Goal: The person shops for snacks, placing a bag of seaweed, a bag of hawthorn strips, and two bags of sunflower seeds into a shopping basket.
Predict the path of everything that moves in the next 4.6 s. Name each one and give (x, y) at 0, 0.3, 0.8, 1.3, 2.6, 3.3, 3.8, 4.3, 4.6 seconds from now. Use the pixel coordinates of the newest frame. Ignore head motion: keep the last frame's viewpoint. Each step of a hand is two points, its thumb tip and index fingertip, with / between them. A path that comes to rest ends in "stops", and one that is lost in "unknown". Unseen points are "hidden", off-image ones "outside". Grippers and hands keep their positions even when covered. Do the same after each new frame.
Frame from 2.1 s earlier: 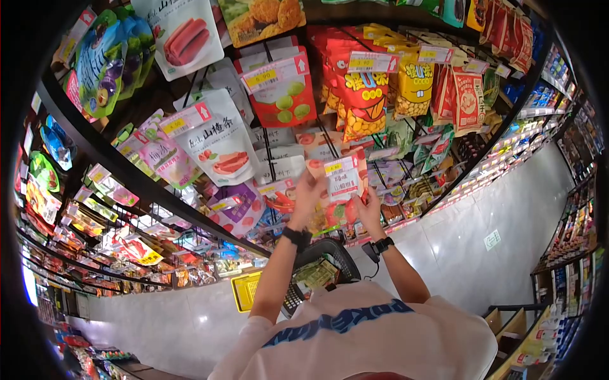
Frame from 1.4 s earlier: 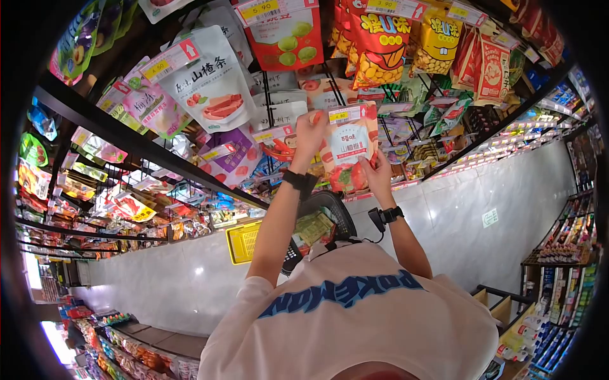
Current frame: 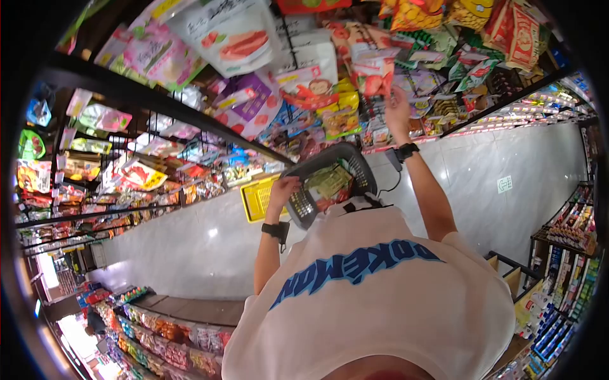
green striped sunflower seed bag: hidden hidden (324, 171) (342, 165) (331, 224) (408, 212) (446, 155) (415, 77) (412, 69)
left hand: (293, 180)/(298, 179) (277, 224)/(282, 219) (295, 220)/(297, 218) (316, 226)/(316, 219) (324, 217)/(328, 215) (422, 204)/(414, 197) (459, 137)/(453, 139) (423, 59)/(419, 54) (407, 63)/(393, 55)
right hand: (388, 95)/(392, 88) (378, 162)/(373, 158) (351, 191)/(347, 189) (346, 175)/(350, 175) (357, 231)/(353, 220) (459, 237)/(460, 224) (477, 147)/(465, 143) (448, 55)/(442, 52) (445, 47)/(441, 35)

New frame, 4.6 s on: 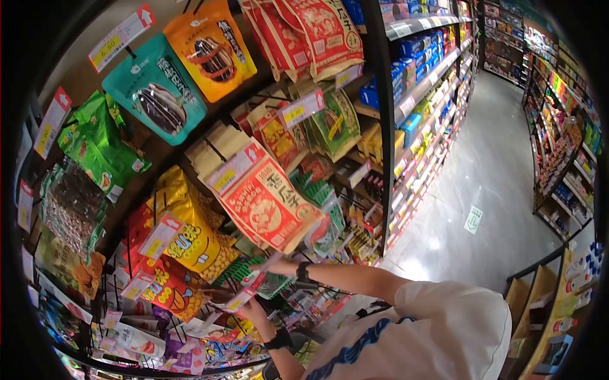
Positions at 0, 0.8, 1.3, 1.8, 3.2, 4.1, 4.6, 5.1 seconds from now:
green striped sunflower seed bag: (266, 281) (246, 285) (244, 287) (244, 289) (238, 287) (245, 285) stops
left hand: (248, 293)/(238, 290) (246, 311)/(244, 302) (248, 300)/(240, 297) (255, 298)/(252, 298) (245, 292)/(238, 297) (296, 340)/(294, 335) (344, 374)/(343, 372) outside
right hand: (251, 270)/(255, 245) (233, 268)/(241, 259) (245, 278)/(233, 280) (248, 285)/(238, 284) (236, 272)/(238, 264) (309, 314)/(300, 312) (403, 325)/(400, 323) (419, 360)/(417, 358)

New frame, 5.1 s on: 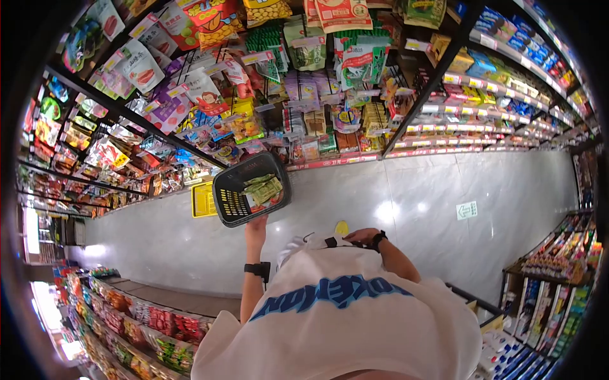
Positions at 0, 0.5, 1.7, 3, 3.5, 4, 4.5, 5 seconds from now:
pink hawthorn snack pouch: hidden hidden hidden hidden hidden (280, 205) (273, 203) (213, 179)
white hawthorn pouch with monkey: hidden hidden hidden hidden (249, 203) (249, 203) (249, 203) (235, 212)
left hand: (265, 218)/(265, 216) (258, 234)/(260, 233) (243, 258)/(243, 256) (188, 243)/(185, 238) (213, 229)/(211, 220) (234, 215)/(234, 211) (236, 218)/(234, 215) (202, 196)/(214, 204)
right hand: (345, 241)/(344, 241) (335, 257)/(336, 257) (321, 266)/(323, 262) (258, 224)/(261, 224) (265, 200)/(265, 198) (282, 201)/(283, 202) (273, 197)/(273, 198) (224, 186)/(225, 183)

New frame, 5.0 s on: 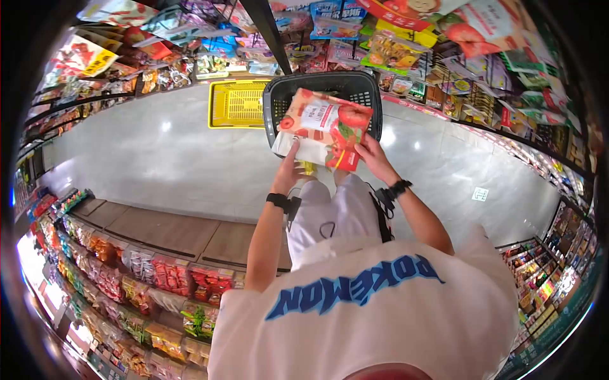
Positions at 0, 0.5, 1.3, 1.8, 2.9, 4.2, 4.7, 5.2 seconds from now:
pink hawthorn snack pouch: (326, 119) (352, 145) (491, 259) (477, 238) (510, 90) (477, 29) (495, 24) (502, 44)
white hawthorn pouch with monkey: (309, 150) (285, 135) (374, 165) (339, 165) (419, 139) (417, 117) (424, 84) (407, 16)
left hand: (296, 144)/(302, 150) (301, 143)/(304, 137) (419, 235)/(408, 210) (387, 222)/(373, 211) (472, 146)/(461, 135) (459, 104)/(443, 99) (462, 55)/(446, 51) outside
right hand: (355, 146)/(351, 136) (374, 225)/(369, 211) (517, 262)/(520, 250) (490, 238)/(485, 232) (534, 100)/(526, 95) (509, 34)/(504, 33) (525, 24)/(515, 30) (494, 30)/(486, 18)

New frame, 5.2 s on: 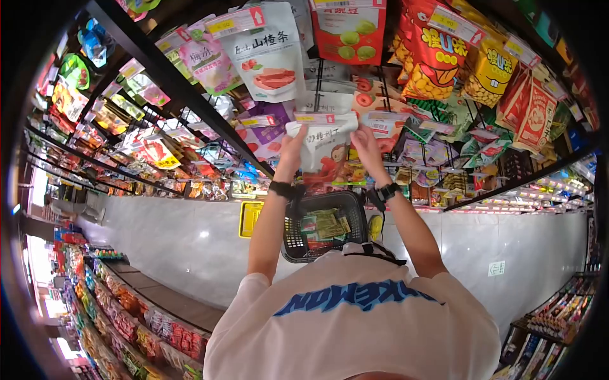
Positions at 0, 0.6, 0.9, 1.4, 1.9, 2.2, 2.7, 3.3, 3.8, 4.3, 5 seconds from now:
white hawthorn pouch with monkey: (324, 148) (324, 143) (325, 142) (326, 135) stops
left hand: (303, 126)/(307, 126) (300, 121)/(301, 118) (297, 118)/(301, 117) (301, 98)/(301, 98) (308, 126)/(287, 119) (305, 184)/(291, 171) (287, 211)/(284, 204) (319, 276)/(322, 276) (332, 302)/(333, 298) (316, 306)/(318, 302) (307, 320)/(309, 317)
right hand: (353, 133)/(353, 126) (347, 120)/(344, 121) (343, 118)/(343, 118) (343, 103)/(346, 107) (367, 169)/(367, 164) (398, 241)/(400, 245) (387, 278)/(387, 281) (386, 278)/(385, 282) (393, 314)/(394, 316) (392, 326)/(391, 324) (382, 328)/(381, 325)

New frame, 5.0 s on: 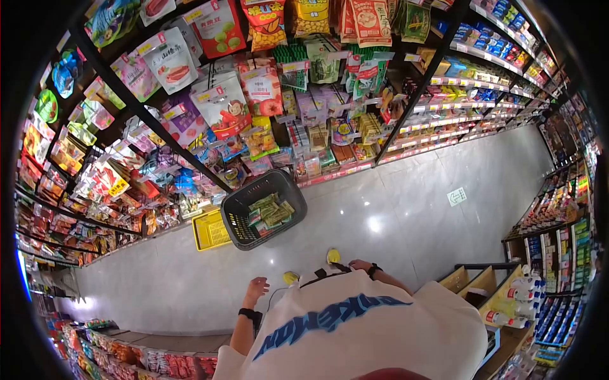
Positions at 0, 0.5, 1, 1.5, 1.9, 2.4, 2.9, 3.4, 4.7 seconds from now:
green-edged clear snack bag: hidden hidden hidden hidden hidden hidden hidden (270, 213) (220, 210)
left hand: (265, 280)/(267, 279) (262, 281)/(265, 280) (133, 363)/(106, 335) unknown
right hand: (349, 271)/(348, 269) (348, 270)/(345, 267) (346, 268)/(343, 265) (345, 271)/(343, 268) (343, 275)/(341, 272) (331, 265)/(329, 266) (310, 242)/(314, 240) (264, 208)/(266, 208) (226, 200)/(222, 197)

